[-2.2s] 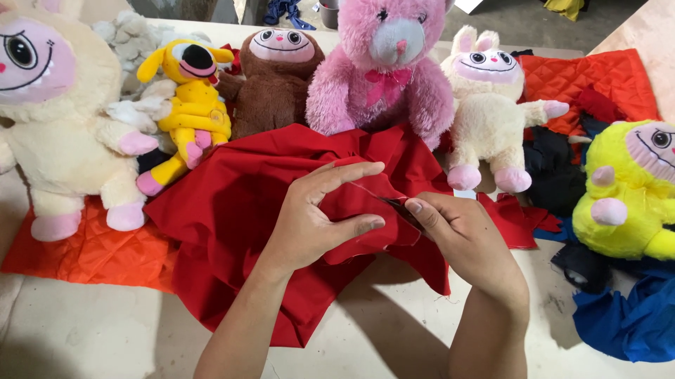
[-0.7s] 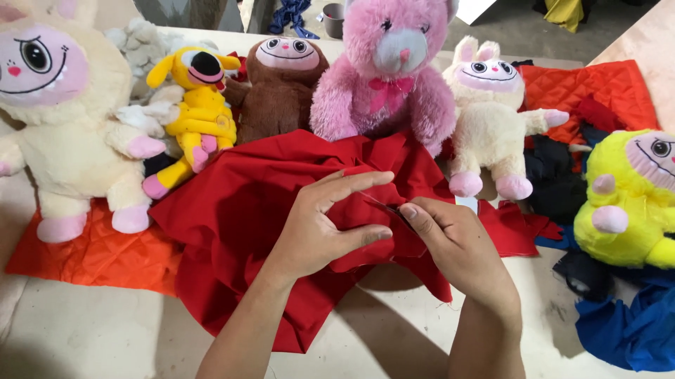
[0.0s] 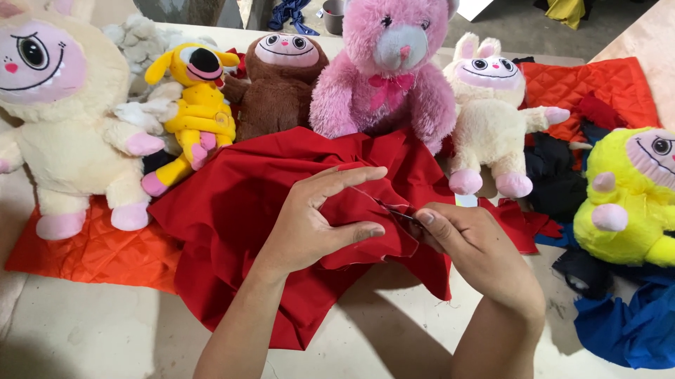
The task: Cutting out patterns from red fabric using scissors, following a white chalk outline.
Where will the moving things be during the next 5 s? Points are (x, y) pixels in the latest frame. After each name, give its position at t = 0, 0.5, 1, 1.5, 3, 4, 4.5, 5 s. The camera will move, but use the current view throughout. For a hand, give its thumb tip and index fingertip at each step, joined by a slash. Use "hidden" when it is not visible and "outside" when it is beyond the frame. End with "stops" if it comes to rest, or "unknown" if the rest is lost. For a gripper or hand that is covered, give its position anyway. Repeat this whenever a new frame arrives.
thread snip scissors: (405, 216) (402, 215) (399, 215) (397, 213) (400, 214) (394, 225) stops
left hand: (387, 232)/(386, 173) (400, 245)/(402, 182) (396, 246)/(396, 171) (402, 247)/(394, 161) (382, 210)/(403, 181) (380, 232)/(406, 205) stops
right hand: (423, 206)/(432, 248) (411, 201)/(416, 244) (407, 200)/(412, 242) (402, 203)/(423, 239) (410, 205)/(405, 226) (405, 216)/(412, 237) (409, 217)/(414, 234) (411, 217)/(415, 233)

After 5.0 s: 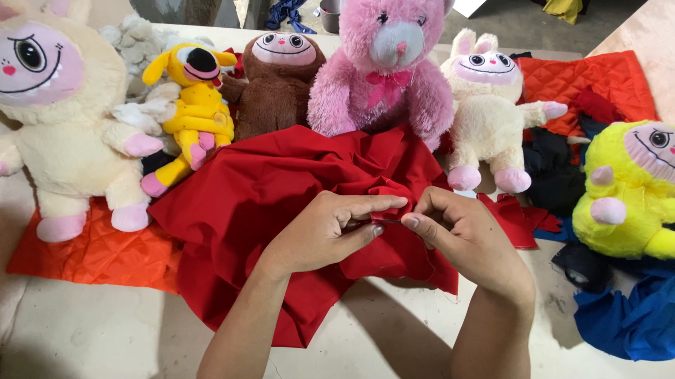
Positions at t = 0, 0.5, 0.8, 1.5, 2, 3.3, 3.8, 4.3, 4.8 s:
large red fabric: (269, 216) (271, 215) (271, 215) (270, 211) (273, 212) (269, 204) (260, 210) (252, 212) (261, 209)
thread snip scissors: (394, 220) (393, 220) (392, 218) (433, 192) (427, 174) (400, 206) (414, 192) (418, 195) (413, 198)
small red fabric cutout: hidden hidden hidden (377, 215) (384, 220) (364, 215) (360, 197) (353, 191) (360, 196)
left hand: (380, 227)/(404, 196) (378, 227)/(403, 197) (380, 229)/(403, 195) (360, 181)/(364, 148) (381, 209)/(389, 197) (359, 215)/(368, 187) (354, 185)/(360, 178) (339, 169)/(343, 163) (350, 175)/(356, 166)
right hand: (409, 212)/(414, 229) (408, 210)/(415, 229) (404, 211)/(411, 230) (404, 209)/(404, 201) (409, 185)/(399, 183) (378, 212)/(374, 214) (434, 179)/(404, 187) (439, 182)/(414, 199) (428, 189)/(411, 202)

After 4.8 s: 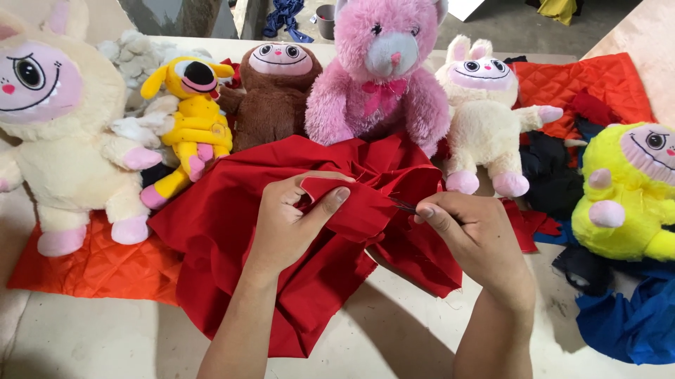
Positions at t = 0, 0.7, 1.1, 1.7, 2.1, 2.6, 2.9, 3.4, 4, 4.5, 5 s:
thread snip scissors: (409, 208) (408, 205) (409, 205) (406, 210) (414, 199) (401, 214) (412, 202) (392, 214) (395, 209) (385, 208) (383, 209)
small red fabric cutout: (356, 208) (356, 208) (362, 208) (368, 216) (370, 216) (377, 226) (377, 224) (373, 230) stops
left hand: (346, 188)/(352, 179) (345, 187)/(349, 178) (348, 189)/(353, 182) (354, 195)/(360, 192) (355, 195)/(362, 191) (368, 207)/(373, 201) (365, 203)/(373, 199) (374, 212)/(383, 209) (372, 206)/(381, 206) (377, 214)/(383, 212) (376, 212)/(381, 214)
right hand: (423, 200)/(407, 212) (423, 194)/(408, 212) (424, 193)/(412, 215) (419, 196)/(401, 215) (427, 190)/(411, 217) (412, 201)/(396, 217) (426, 190)/(405, 216) (404, 206)/(394, 216) (412, 199)/(397, 215) (395, 205)/(386, 212) (395, 202)/(385, 213)

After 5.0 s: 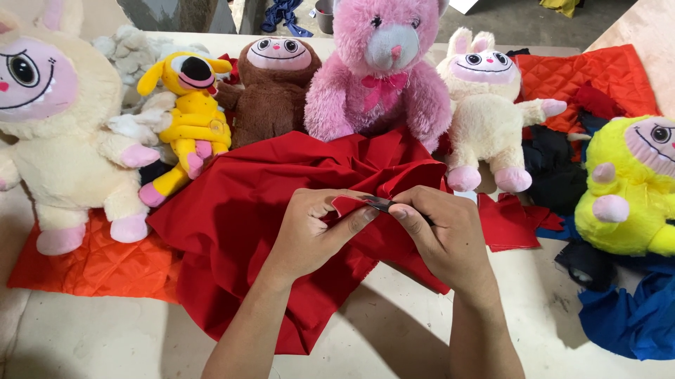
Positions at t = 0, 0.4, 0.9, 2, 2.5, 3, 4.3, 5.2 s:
thread snip scissors: (383, 204) (411, 190) (420, 212) hidden (445, 174) (497, 155) (532, 213) (441, 242)
small red fabric cutout: (369, 227) (374, 226) (375, 226) (523, 219) stops
left hand: (375, 208)/(381, 210) (373, 205)/(379, 206) (372, 211)/(364, 220) (375, 208)/(375, 202) (347, 189)/(364, 180) (364, 214)/(368, 190) (376, 198)/(379, 180) (382, 243)/(365, 223)
right hand: (395, 198)/(385, 208) (427, 187)/(402, 204) (396, 214)/(390, 208) (522, 205)/(534, 208) (435, 187)/(424, 172) (462, 149)/(465, 141) (465, 252)/(452, 256) (422, 242)/(435, 261)

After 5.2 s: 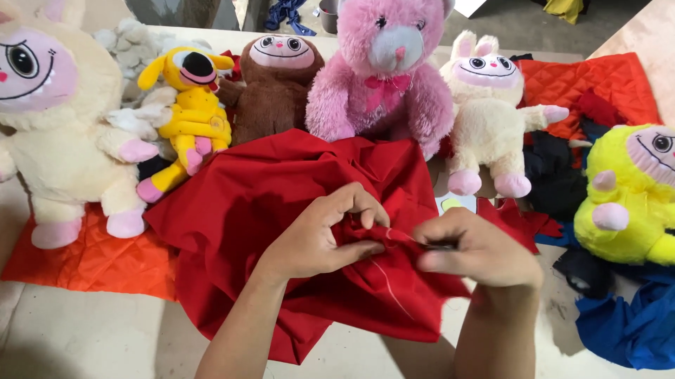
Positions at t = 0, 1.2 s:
large red fabric: (274, 223) (284, 213)
thread snip scissors: (441, 246) (474, 177)
left hand: (382, 246)/(365, 225) (338, 195)/(350, 186)
right hand: (422, 246)/(435, 266) (432, 162)/(445, 196)

